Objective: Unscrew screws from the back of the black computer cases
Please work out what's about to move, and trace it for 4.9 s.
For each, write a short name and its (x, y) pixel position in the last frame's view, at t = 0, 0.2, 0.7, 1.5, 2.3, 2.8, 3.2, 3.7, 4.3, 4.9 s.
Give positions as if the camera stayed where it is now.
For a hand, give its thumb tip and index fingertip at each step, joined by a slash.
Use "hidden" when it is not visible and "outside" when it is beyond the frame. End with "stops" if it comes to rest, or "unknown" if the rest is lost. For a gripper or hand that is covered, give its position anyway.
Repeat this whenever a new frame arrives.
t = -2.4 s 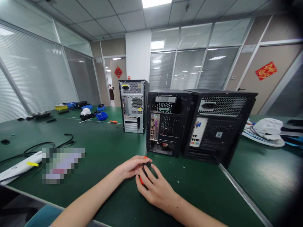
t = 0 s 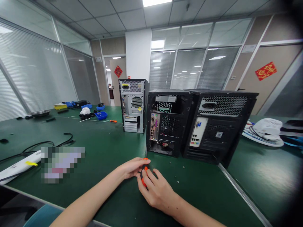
left hand: (152, 161)/(146, 165) (152, 161)/(147, 165) (152, 160)/(147, 166) (150, 162)/(152, 167) (151, 163)/(152, 165) (152, 163)/(151, 165) (152, 161)/(148, 163) (152, 160)/(147, 162) (153, 160)/(146, 162) (153, 161)/(146, 165)
right hand: (144, 186)/(138, 177) (145, 185)/(139, 177) (145, 182)/(143, 181) (142, 179)/(147, 183) (136, 188)/(149, 180) (137, 186)/(148, 178) (138, 184)/(147, 172) (144, 178)/(145, 169) (146, 179)/(143, 169) (146, 181)/(138, 170)

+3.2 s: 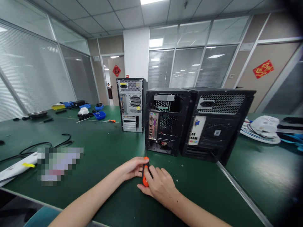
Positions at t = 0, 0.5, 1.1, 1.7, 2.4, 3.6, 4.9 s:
right hand: (137, 183)/(145, 171) (143, 178)/(144, 168) (144, 178)/(142, 168) (145, 181)/(137, 170) (146, 179)/(140, 171) (142, 178)/(146, 173) (140, 179)/(149, 171)

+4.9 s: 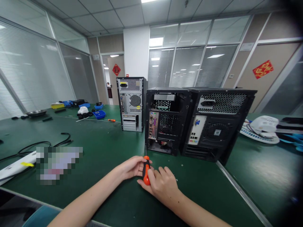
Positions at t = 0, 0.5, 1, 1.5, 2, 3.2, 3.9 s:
right hand: (140, 178)/(149, 171) (139, 179)/(150, 171) (139, 181)/(150, 171) (139, 182)/(150, 174) (139, 182)/(150, 174) (145, 183)/(138, 173) (146, 181)/(141, 173)

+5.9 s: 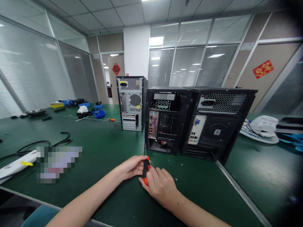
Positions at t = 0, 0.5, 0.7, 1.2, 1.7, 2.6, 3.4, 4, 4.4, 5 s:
right hand: (142, 176)/(148, 177) (142, 175)/(150, 179) (143, 175)/(150, 178) (143, 174)/(151, 179) (143, 176)/(152, 178) (142, 177)/(152, 179) (142, 179)/(152, 179) (141, 180)/(150, 177) (142, 180)/(147, 176) (146, 181)/(141, 175)

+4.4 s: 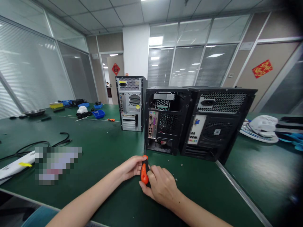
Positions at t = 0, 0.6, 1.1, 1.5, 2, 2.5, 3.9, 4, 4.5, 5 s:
right hand: (142, 181)/(147, 177) (145, 182)/(141, 175) (145, 181)/(143, 177) (145, 180)/(144, 178) (143, 179)/(147, 182) (142, 180)/(147, 183) (139, 183)/(148, 183) (139, 183)/(148, 183) (139, 182)/(148, 183) (142, 178)/(143, 170)

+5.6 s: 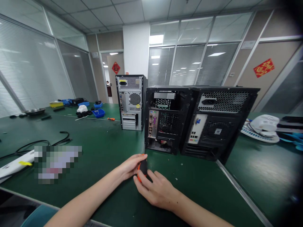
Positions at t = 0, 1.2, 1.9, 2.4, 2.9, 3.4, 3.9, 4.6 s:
left hand: (148, 154)/(145, 160) (148, 154)/(147, 161) (147, 155)/(148, 161) (145, 158)/(150, 159) (145, 158)/(151, 158) (147, 157)/(152, 158) (144, 156)/(150, 156) (144, 155)/(148, 157)
right hand: (142, 186)/(135, 179) (144, 185)/(137, 176) (143, 182)/(140, 176) (142, 181)/(141, 176) (142, 179)/(143, 178) (142, 179)/(145, 180) (142, 185)/(135, 174) (143, 182)/(136, 173)

